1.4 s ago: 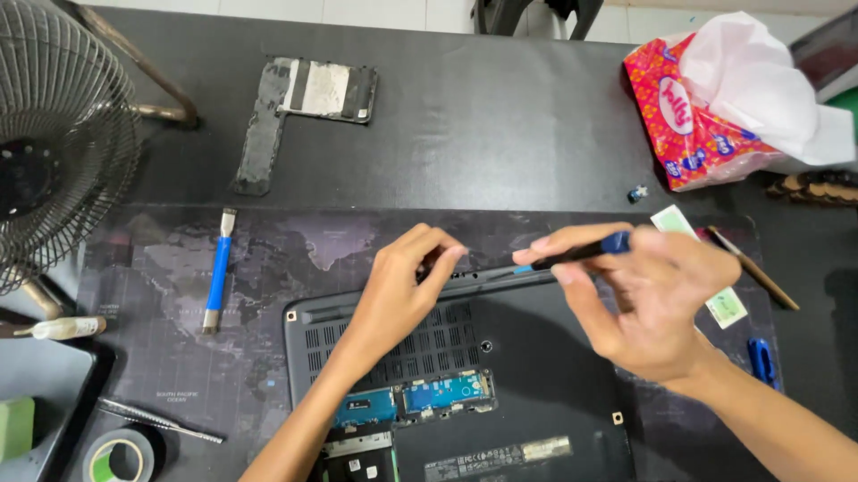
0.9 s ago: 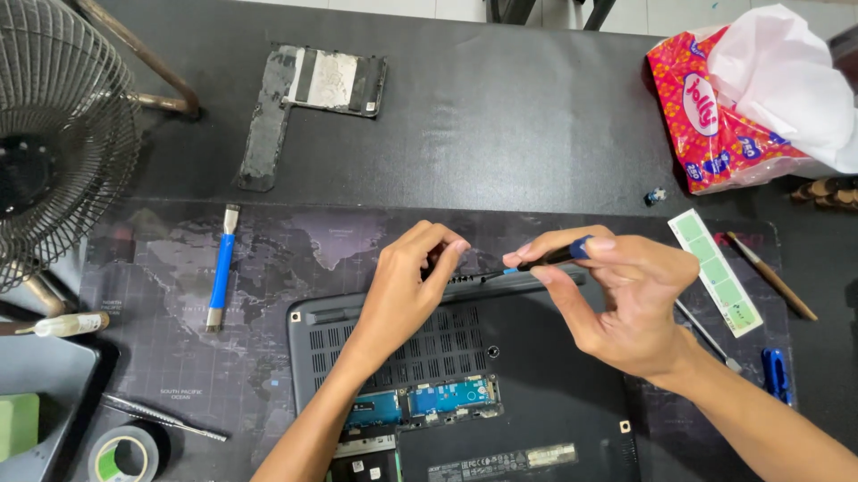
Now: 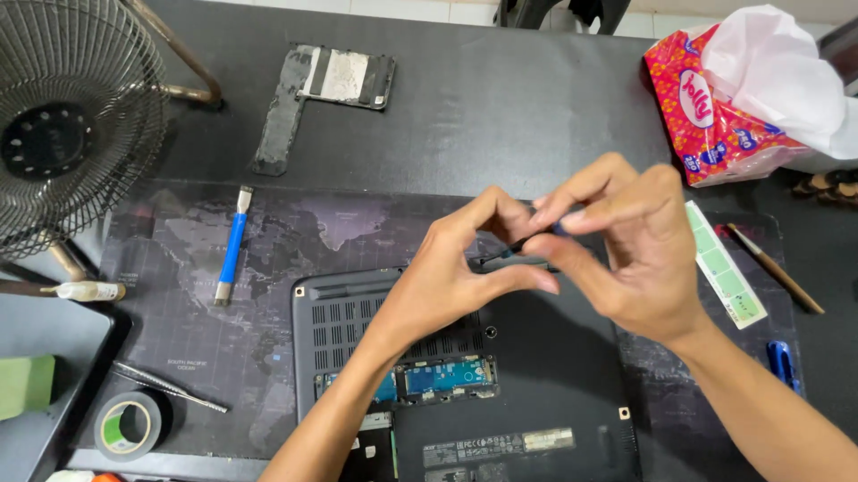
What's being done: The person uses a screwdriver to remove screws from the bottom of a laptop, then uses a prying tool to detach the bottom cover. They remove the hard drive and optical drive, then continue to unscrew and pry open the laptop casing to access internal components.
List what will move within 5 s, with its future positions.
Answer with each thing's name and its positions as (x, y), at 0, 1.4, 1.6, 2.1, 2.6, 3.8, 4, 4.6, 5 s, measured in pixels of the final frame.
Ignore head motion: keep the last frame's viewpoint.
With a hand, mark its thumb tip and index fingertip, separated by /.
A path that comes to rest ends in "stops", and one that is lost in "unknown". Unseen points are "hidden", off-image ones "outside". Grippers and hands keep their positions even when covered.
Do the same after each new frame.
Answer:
black and blue precision screwdriver: (531, 241) (522, 229) (522, 208) (506, 213) (516, 208) (794, 254) (810, 301) (768, 291) (779, 282)
left hand: (550, 284)/(522, 240) (499, 261)/(479, 247) (513, 263)/(477, 248) (499, 251)/(477, 253) (504, 256)/(486, 253) (546, 255)/(537, 249) (601, 243)/(591, 233) (652, 172)/(688, 149) (668, 189)/(691, 156)
right hand: (542, 258)/(586, 222) (494, 264)/(515, 172) (509, 239)/(506, 199) (491, 256)/(490, 235) (505, 255)/(494, 232) (726, 255)/(758, 239) (752, 280)/(798, 274) (716, 278)/(755, 269) (721, 276)/(761, 263)

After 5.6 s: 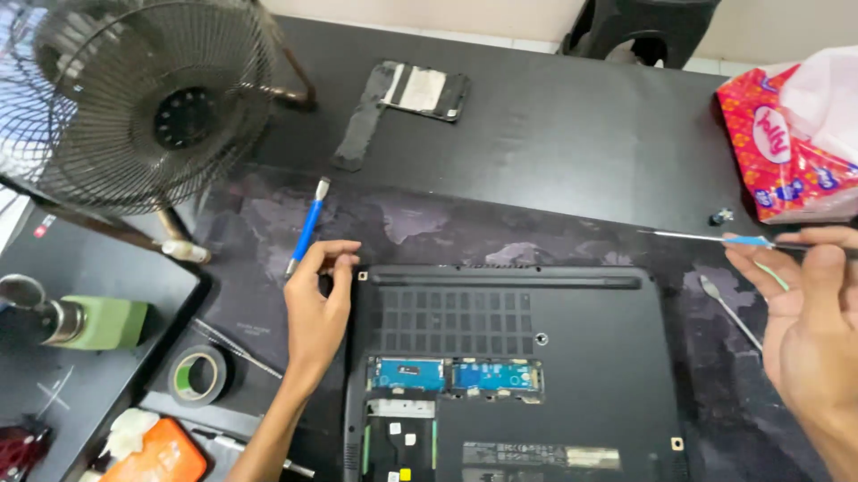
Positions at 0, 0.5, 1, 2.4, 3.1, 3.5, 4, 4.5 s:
black and blue precision screwdriver: (784, 245) (391, 227) (333, 241) (303, 243) stops
left hand: (346, 260)/(353, 247) (330, 282)/(349, 253) stops
right hand: (830, 253)/(808, 248) (405, 235)/(432, 190) (346, 255)/(342, 205) (320, 233)/(311, 206) (313, 247)/(316, 208) (317, 244)/(308, 218) (320, 253)/(331, 217) (317, 265)/(321, 222)

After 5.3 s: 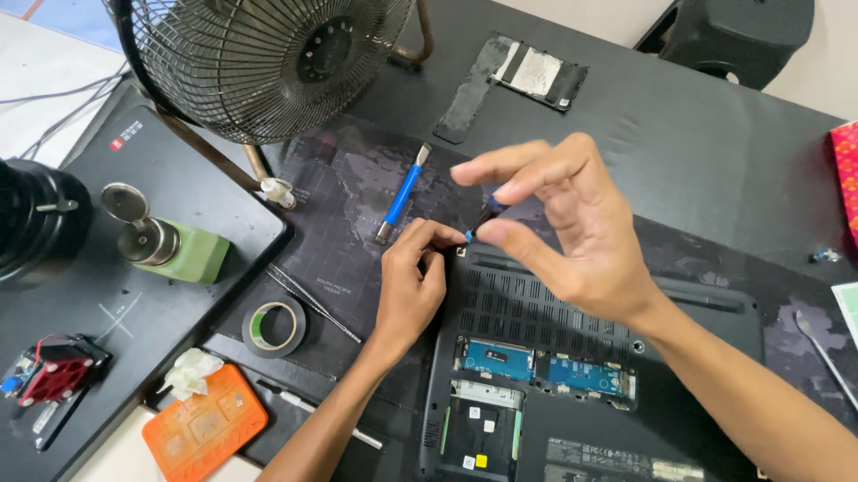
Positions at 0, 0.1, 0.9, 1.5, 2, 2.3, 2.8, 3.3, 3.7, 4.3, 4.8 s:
black and blue precision screwdriver: (485, 217) (484, 214) (487, 208) (488, 213) (486, 209) (501, 188) (722, 193) (853, 351) (846, 380) outside (854, 376)
left hand: (433, 255)/(456, 237) (433, 255)/(457, 237) (432, 256)/(455, 237) (433, 257)/(455, 238) (434, 255)/(457, 236) (441, 251)/(452, 223) (464, 242)/(452, 242) (589, 261)/(594, 249) (826, 251)/(836, 239) (838, 240)/outside (833, 256)/(846, 248)
right hand: (495, 226)/(514, 193) (491, 226)/(524, 186) (487, 214)/(515, 169) (484, 224)/(520, 183) (483, 234)/(510, 186) (521, 178)/(561, 143) (744, 147)/(798, 96) (820, 325)/(809, 310) (816, 329)/(808, 314) (826, 334)/(818, 321) (818, 331)/(810, 319)

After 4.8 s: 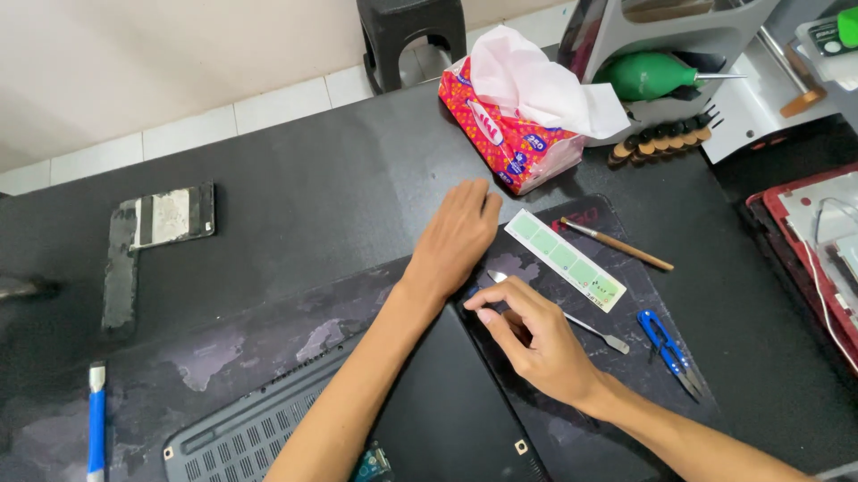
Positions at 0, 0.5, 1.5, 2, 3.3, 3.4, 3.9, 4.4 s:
black and blue precision screwdriver: (523, 340) (519, 348) (442, 291) (443, 294) (450, 311) (441, 311) (444, 297) (445, 287)
left hand: (483, 225)/(486, 214) (446, 233)/(469, 200) (422, 307)/(436, 301) (432, 314)/(450, 300) (464, 319)/(440, 305) (467, 338)/(456, 296) (457, 322)/(441, 302) (450, 316)/(444, 305)
right hand: (483, 317)/(474, 309) (503, 307)/(487, 292) (458, 276)/(481, 241) (470, 281)/(478, 259) (469, 330)/(476, 291) (460, 311)/(464, 272) (450, 302)/(423, 275) (453, 294)/(431, 265)

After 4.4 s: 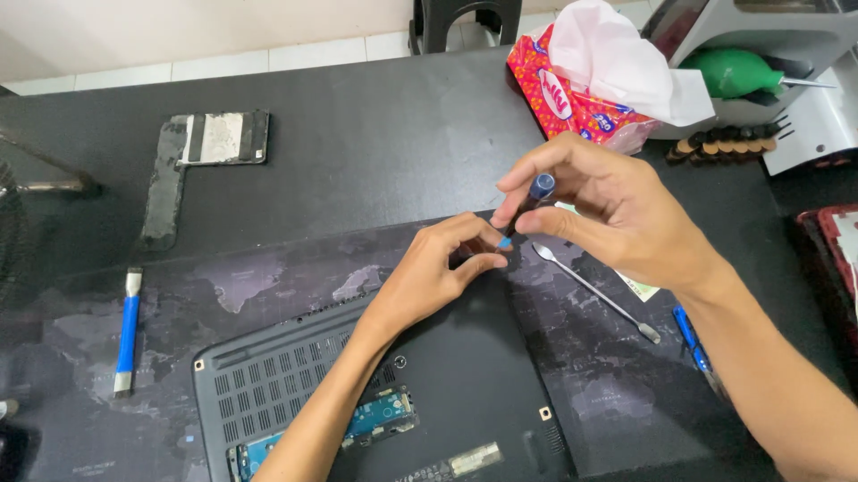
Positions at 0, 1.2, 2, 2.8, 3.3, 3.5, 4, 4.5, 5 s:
black and blue precision screwdriver: (520, 218) (508, 217) (513, 217) (580, 155) (647, 118) (647, 115) (592, 234) (540, 321) (552, 334)
black laptop: (386, 403) (386, 403) (386, 403) (386, 403) (386, 403) (386, 403) (386, 403) (381, 414) (352, 405)
left hand: (504, 261)/(498, 251) (490, 270)/(490, 257) (488, 268)/(490, 258) (492, 268)/(490, 260) (504, 238)/(499, 233) (532, 182)/(528, 175) (495, 221)/(495, 202) (373, 322)/(354, 300) (306, 321)/(272, 319)
right hand: (527, 226)/(510, 195) (527, 213)/(530, 160) (526, 219)/(549, 169) (606, 156)/(655, 86) (699, 101)/(816, 4) (694, 85)/outside (569, 199)/(564, 139) (536, 346)/(530, 302) (488, 471)/(452, 432)

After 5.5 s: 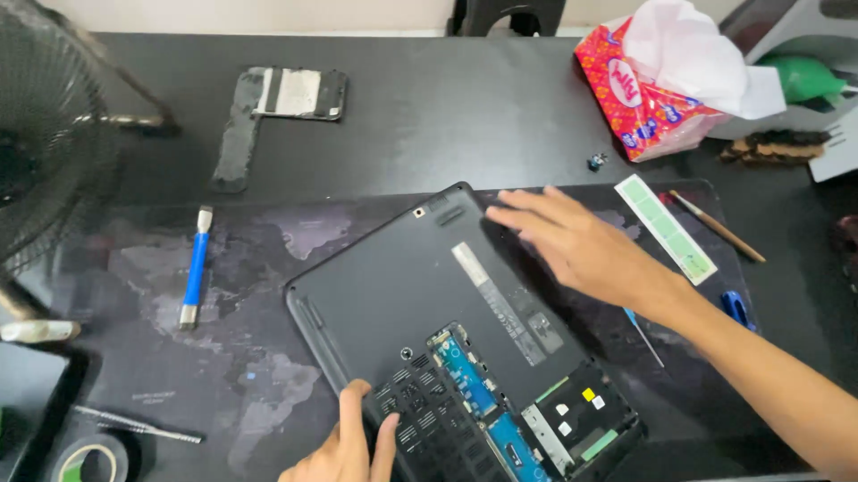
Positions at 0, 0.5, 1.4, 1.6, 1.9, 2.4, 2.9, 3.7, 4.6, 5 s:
black and blue precision screwdriver: (622, 303) (622, 303) (622, 303) (622, 303) (622, 303) (622, 303) (622, 303) (622, 303) (443, 324) (348, 396)
metal pry tool: (648, 270) (652, 275) (474, 348) (470, 346) (468, 349) (466, 348) (463, 350) (576, 278) hidden hidden
left hand: (386, 414)/(362, 372) (354, 261)/(342, 248) (362, 252)/(347, 251) (363, 249)/(347, 249) (366, 248)/(345, 247) (366, 249)/(346, 247) (367, 252)/(347, 248) (366, 250)/(347, 250) (361, 408)/(350, 365) (372, 409)/(372, 391)
right hand: (530, 254)/(485, 226) (641, 277)/(639, 251) (503, 386)/(469, 335) (499, 397)/(465, 341) (500, 400)/(468, 342) (502, 399)/(468, 344) (498, 399)/(466, 343) (567, 288)/(576, 271) (456, 316)/(451, 273) (385, 374)/(374, 309)

